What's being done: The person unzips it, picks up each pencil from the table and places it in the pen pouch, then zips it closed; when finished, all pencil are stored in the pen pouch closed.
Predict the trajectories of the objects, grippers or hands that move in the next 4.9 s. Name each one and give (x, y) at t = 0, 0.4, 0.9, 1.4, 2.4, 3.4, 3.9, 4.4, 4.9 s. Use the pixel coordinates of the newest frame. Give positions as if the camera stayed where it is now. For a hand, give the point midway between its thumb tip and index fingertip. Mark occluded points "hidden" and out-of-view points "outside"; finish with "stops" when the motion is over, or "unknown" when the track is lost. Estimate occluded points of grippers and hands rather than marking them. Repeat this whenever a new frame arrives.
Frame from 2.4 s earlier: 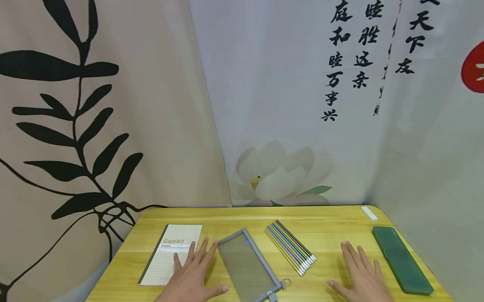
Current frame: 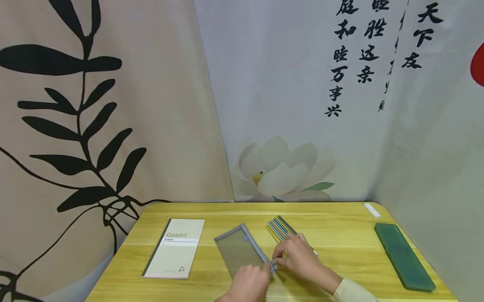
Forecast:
gray mesh zipper pouch: (244, 259) (245, 257) (254, 256) (250, 252) (246, 252) (250, 258) (250, 261) (249, 258) (244, 260)
left hand: (258, 279) (255, 280) (263, 286) (259, 281) (250, 270) (251, 243) (250, 245) (237, 241) (227, 247)
right hand: (268, 262) (259, 245) (254, 224) (251, 222) (261, 246) (250, 239) (247, 242) (254, 243) (256, 249)

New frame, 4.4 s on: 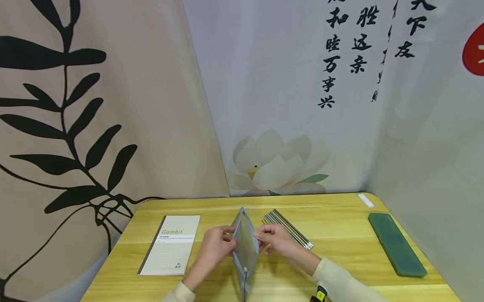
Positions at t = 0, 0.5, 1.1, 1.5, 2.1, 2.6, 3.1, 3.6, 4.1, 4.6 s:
left hand: (232, 236) (222, 243) (227, 241) (222, 236) (228, 234) (233, 234) (235, 236) stops
right hand: (250, 238) (251, 244) (255, 241) (261, 239) (257, 229) (281, 213) (285, 216) (283, 221) stops

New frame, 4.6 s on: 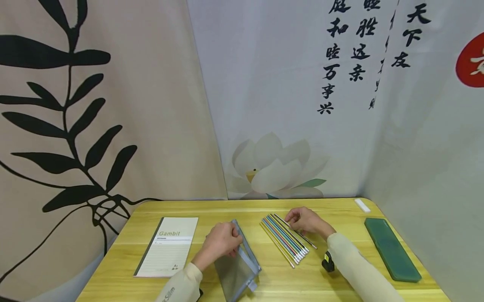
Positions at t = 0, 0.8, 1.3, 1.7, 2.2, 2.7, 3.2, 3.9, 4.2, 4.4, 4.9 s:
gray mesh zipper pouch: (237, 263) (236, 261) (237, 260) (236, 259) (241, 259) (244, 259) (246, 261) (247, 259) (243, 259) stops
black pencil: (295, 231) (295, 232) (296, 230) (284, 226) (260, 244) (253, 249) (251, 252) hidden hidden hidden hidden
right hand: (283, 224) (282, 224) (282, 221) (272, 215) (251, 236) (240, 238) (240, 240) (243, 236) (252, 228) (260, 223) (278, 223)

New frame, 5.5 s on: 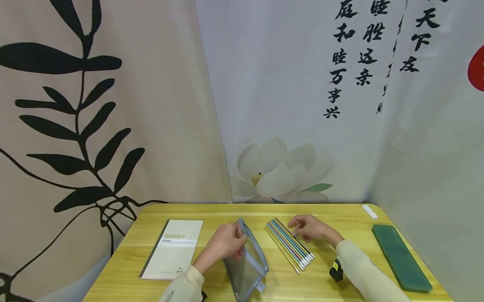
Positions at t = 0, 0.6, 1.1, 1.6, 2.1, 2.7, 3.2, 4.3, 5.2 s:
gray mesh zipper pouch: (246, 263) (246, 263) (246, 265) (245, 265) (245, 265) (245, 263) (245, 263) (251, 266) (255, 267)
black pencil: (295, 237) (295, 237) (298, 237) (300, 238) (301, 238) (302, 235) (287, 239) (265, 253) (260, 255)
left hand: (240, 240) (240, 242) (240, 243) (240, 244) (240, 244) (239, 242) (241, 241) (246, 244) (250, 246)
right hand: (286, 229) (285, 230) (287, 230) (289, 231) (289, 232) (289, 225) (274, 228) (253, 245) (250, 242)

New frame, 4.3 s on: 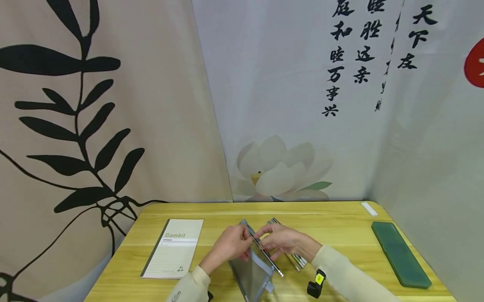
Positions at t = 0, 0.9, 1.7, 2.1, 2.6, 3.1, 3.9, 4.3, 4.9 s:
right hand: (252, 243) (250, 241) (261, 232) (275, 223) (286, 224) (286, 229) stops

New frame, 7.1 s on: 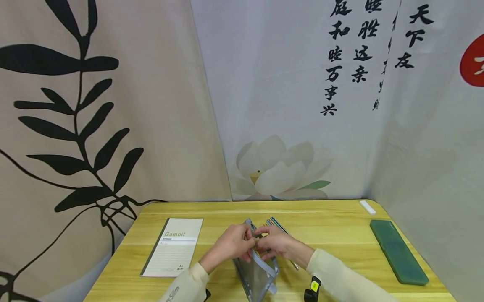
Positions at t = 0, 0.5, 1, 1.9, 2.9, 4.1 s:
right hand: (249, 241) (257, 236) (275, 229) (285, 229) stops

